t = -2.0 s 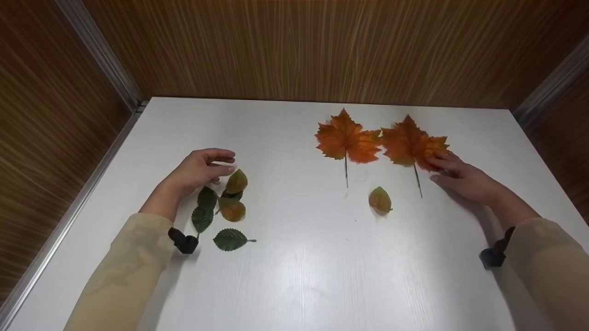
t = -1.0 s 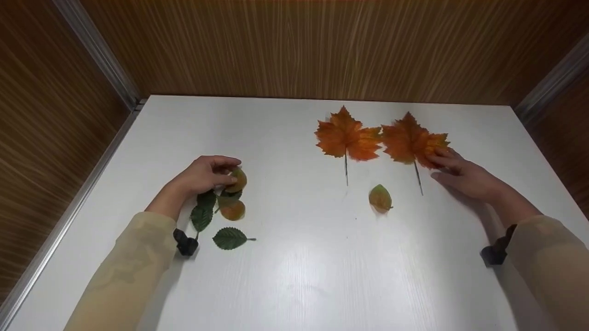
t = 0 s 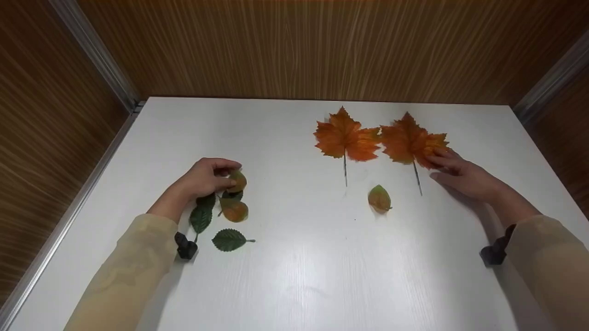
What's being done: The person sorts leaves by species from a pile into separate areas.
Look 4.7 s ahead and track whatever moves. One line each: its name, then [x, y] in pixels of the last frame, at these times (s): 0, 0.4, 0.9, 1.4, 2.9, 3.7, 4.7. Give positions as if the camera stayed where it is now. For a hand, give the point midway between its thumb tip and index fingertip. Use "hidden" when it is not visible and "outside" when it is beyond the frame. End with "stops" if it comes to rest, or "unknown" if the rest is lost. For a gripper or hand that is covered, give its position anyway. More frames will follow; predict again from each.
small orange-green oval leaf: [237, 182] [236, 182] [236, 184] [257, 176] [349, 198] stops
left hand: [243, 173] [243, 173] [241, 168] [261, 160] [355, 187] stops

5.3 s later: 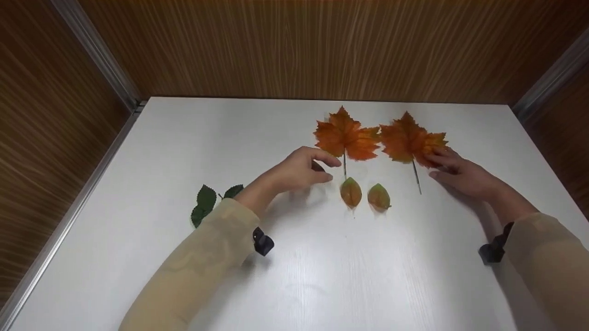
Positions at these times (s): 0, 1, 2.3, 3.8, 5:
left hand: [340, 170] [235, 180] [214, 210] stops

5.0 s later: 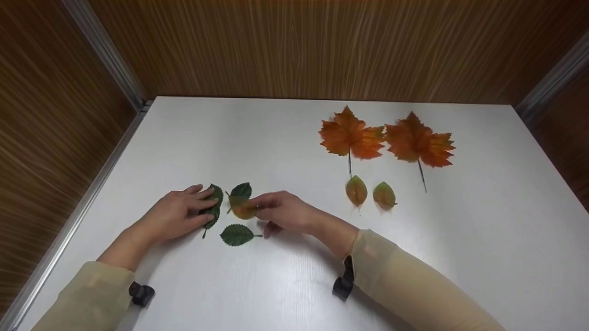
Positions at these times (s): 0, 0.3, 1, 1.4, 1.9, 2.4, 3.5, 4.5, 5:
small orange-green oval leaf: [243, 207] [243, 208] [254, 199] [296, 183] [371, 170] [407, 185] [412, 194] stops
right hand: [256, 209] [258, 209] [272, 197] [311, 177] [381, 157] [412, 167] [423, 183] [420, 196] [421, 201]

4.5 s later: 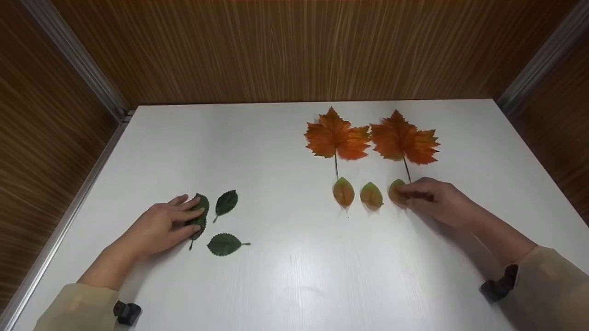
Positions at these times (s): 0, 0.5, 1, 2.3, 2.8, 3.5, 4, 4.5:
left hand: [205, 218] [205, 218] [206, 217] [203, 192] [206, 197] [207, 197] [205, 199] [205, 185]

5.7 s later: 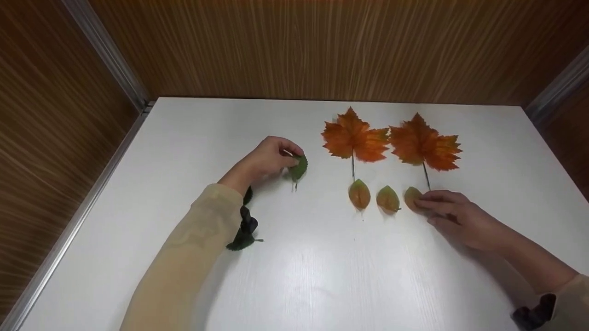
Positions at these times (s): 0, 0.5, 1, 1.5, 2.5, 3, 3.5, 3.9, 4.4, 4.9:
left hand: [304, 158] [307, 161] [308, 164] [309, 165] [301, 161] [277, 155] [246, 166] [221, 185] [209, 206] [212, 209]

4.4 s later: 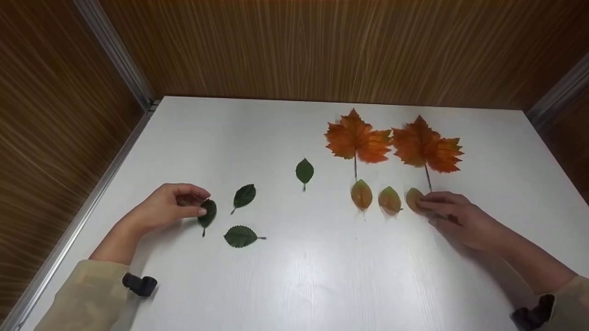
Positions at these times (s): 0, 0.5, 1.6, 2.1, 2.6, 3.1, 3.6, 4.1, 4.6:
dark green serrated leaf: [207, 212] [209, 212] [209, 213] [209, 213] [207, 214] [207, 211] [209, 200] [224, 181] [247, 168]
left hand: [213, 203] [215, 207] [218, 210] [218, 212] [216, 213] [218, 210] [216, 198] [233, 180] [255, 168]

